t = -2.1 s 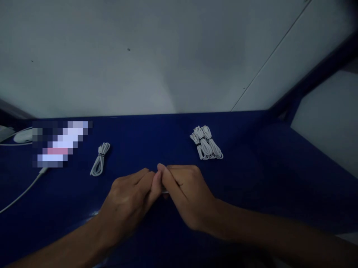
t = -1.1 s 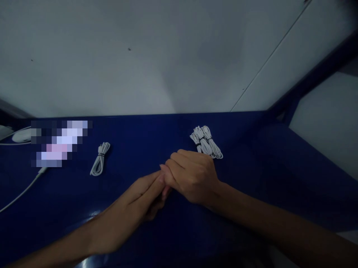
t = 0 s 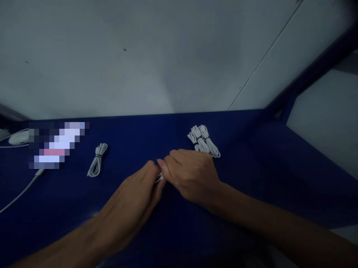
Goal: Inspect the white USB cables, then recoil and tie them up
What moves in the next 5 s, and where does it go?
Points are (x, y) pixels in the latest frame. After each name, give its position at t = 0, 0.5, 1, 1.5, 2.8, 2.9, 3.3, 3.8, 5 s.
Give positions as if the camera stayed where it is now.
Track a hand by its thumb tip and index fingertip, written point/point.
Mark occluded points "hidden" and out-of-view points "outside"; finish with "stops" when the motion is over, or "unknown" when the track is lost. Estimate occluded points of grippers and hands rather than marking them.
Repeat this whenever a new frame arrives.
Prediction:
coiled white USB cable: (160, 177) (162, 180) (161, 171) (137, 142) (150, 152) (150, 153) (149, 155) (153, 167) (148, 162)
black twist tie: hidden hidden hidden hidden (149, 155) (148, 157) (146, 161) (145, 172) (150, 160)
left hand: (163, 180)/(161, 187) (163, 185)/(161, 189) (160, 178)/(157, 186) (139, 147)/(134, 164) (149, 153)/(139, 175) (146, 154)/(139, 177) (148, 154)/(134, 178) (149, 157)/(129, 184) (147, 151)/(159, 159)
right hand: (159, 159)/(171, 174) (156, 161)/(168, 178) (158, 156)/(166, 175) (163, 158)/(167, 156) (157, 163)/(162, 165) (157, 164)/(162, 166) (156, 168)/(158, 169) (152, 173)/(146, 157) (159, 159)/(157, 168)

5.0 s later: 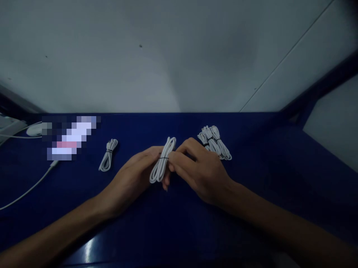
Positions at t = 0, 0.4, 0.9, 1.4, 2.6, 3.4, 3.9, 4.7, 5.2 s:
coiled white USB cable: (163, 159) (162, 171) (166, 163) (167, 164) (165, 157) (165, 163) stops
black twist tie: (164, 158) (161, 166) (165, 159) (166, 160) (168, 157) (166, 162) (166, 162) stops
left hand: (162, 149)/(174, 158) (164, 149)/(171, 145) (179, 178)/(172, 139) (181, 192)/(173, 140) (167, 158)/(175, 154) (172, 169)/(173, 136) (171, 167)/(174, 139) (168, 160)/(172, 139) (169, 160)/(172, 138)

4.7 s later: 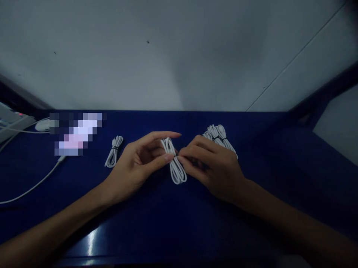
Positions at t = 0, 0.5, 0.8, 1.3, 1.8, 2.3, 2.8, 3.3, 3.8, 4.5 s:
coiled white USB cable: (175, 160) (174, 162) (175, 165) (172, 159) (173, 156) (183, 168) (183, 155) (182, 156) (181, 161) (173, 151)
black twist tie: (176, 156) (176, 158) (176, 158) (177, 156) (179, 154) (181, 151) (183, 148) hidden hidden (177, 152)
left hand: (176, 157)/(180, 136) (176, 157)/(180, 135) (178, 156)/(181, 139) (180, 161)/(179, 153) (176, 163)/(178, 151) (168, 170)/(189, 160) (169, 144)/(184, 155) (175, 162)/(184, 154) (168, 163)/(177, 151) (177, 159)/(177, 151)
right hand: (182, 157)/(182, 163) (178, 158)/(179, 161) (179, 160)/(177, 164) (179, 157)/(180, 164) (182, 152)/(181, 163) (182, 154)/(181, 165) (191, 148)/(189, 159) (185, 151)/(185, 163) (182, 153)/(182, 164) (180, 156)/(179, 153)

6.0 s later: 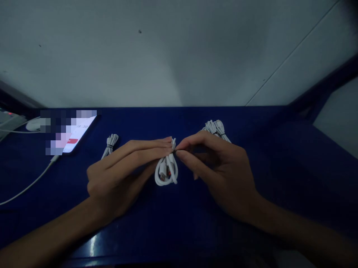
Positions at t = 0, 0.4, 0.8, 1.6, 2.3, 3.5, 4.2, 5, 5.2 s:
coiled white USB cable: (167, 162) (164, 160) (167, 148) (172, 154) (173, 154) (171, 153) (171, 153) (165, 147) (162, 143)
black twist tie: (173, 151) (174, 150) (174, 150) (174, 152) (174, 154) (172, 151) (171, 153) (167, 146) (165, 145)
left hand: (167, 164)/(180, 154) (166, 162)/(177, 150) (173, 158)/(172, 153) (165, 160)/(179, 149) (174, 162)/(181, 147) (169, 152)/(184, 145) (173, 156)/(184, 145) (166, 146)/(175, 143) (164, 143)/(172, 138)
right hand: (176, 155)/(175, 154) (184, 152)/(174, 156) (184, 155)/(176, 162) (179, 152)/(178, 157) (182, 147)/(181, 154) (183, 149)/(178, 158) (177, 153)/(173, 164) (179, 155)/(171, 151) (182, 150)/(178, 153)

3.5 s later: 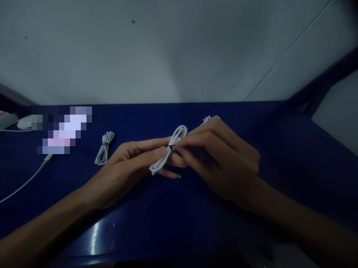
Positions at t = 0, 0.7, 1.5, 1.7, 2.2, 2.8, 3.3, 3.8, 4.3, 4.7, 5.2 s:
coiled white USB cable: (168, 150) (168, 149) (162, 143) (159, 140) (161, 147) (165, 148) (171, 156) (171, 154) (172, 155) (174, 155) (171, 152)
black twist tie: (169, 147) (168, 149) (164, 143) (162, 142) (166, 152) (163, 153) (169, 157) (170, 153) (171, 156) hidden hidden
left hand: (166, 149)/(182, 141) (170, 153)/(182, 141) (163, 143)/(172, 139) (161, 139)/(169, 134) (164, 150)/(173, 139) (166, 148)/(183, 147) (177, 164)/(180, 142) (171, 163)/(174, 149) (170, 165)/(176, 161) (169, 164)/(180, 155) (166, 162)/(180, 156)
right hand: (181, 145)/(175, 155) (174, 150)/(170, 162) (176, 151)/(168, 147) (179, 146)/(176, 150) (173, 156)/(174, 169) (179, 142)/(185, 171) (170, 151)/(172, 155) (174, 145)/(177, 151) (172, 146)/(177, 149) (171, 145)/(178, 149) (170, 143)/(175, 147)

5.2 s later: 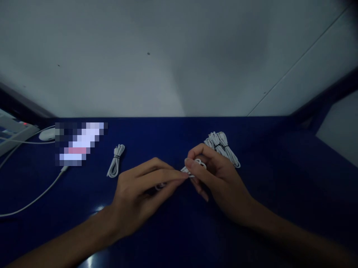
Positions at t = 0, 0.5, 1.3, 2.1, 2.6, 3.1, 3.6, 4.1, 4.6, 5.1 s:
coiled white USB cable: (183, 173) (181, 174) (185, 173) (189, 171) (192, 171) (191, 171) (191, 171) (192, 178) (194, 189) (193, 187)
black twist tie: hidden hidden (184, 173) (186, 174) (189, 173) (188, 174) (188, 174) (191, 179) (194, 186) (194, 186)
left hand: (180, 182)/(193, 178) (183, 183)/(185, 184) (181, 179)/(190, 170) (183, 181)/(189, 175) (183, 181)/(190, 171) (181, 180)/(192, 173) (176, 181)/(193, 173) (167, 186)/(191, 178) (175, 188)/(197, 183) (194, 185)/(205, 190)
right hand: (183, 164)/(187, 167) (182, 163)/(185, 168) (187, 161)/(189, 168) (188, 161)/(191, 169) (190, 158)/(192, 167) (188, 158)/(191, 167) (190, 159)/(192, 168) (188, 162)/(191, 170) (187, 169)/(190, 175) (190, 175)/(193, 176)

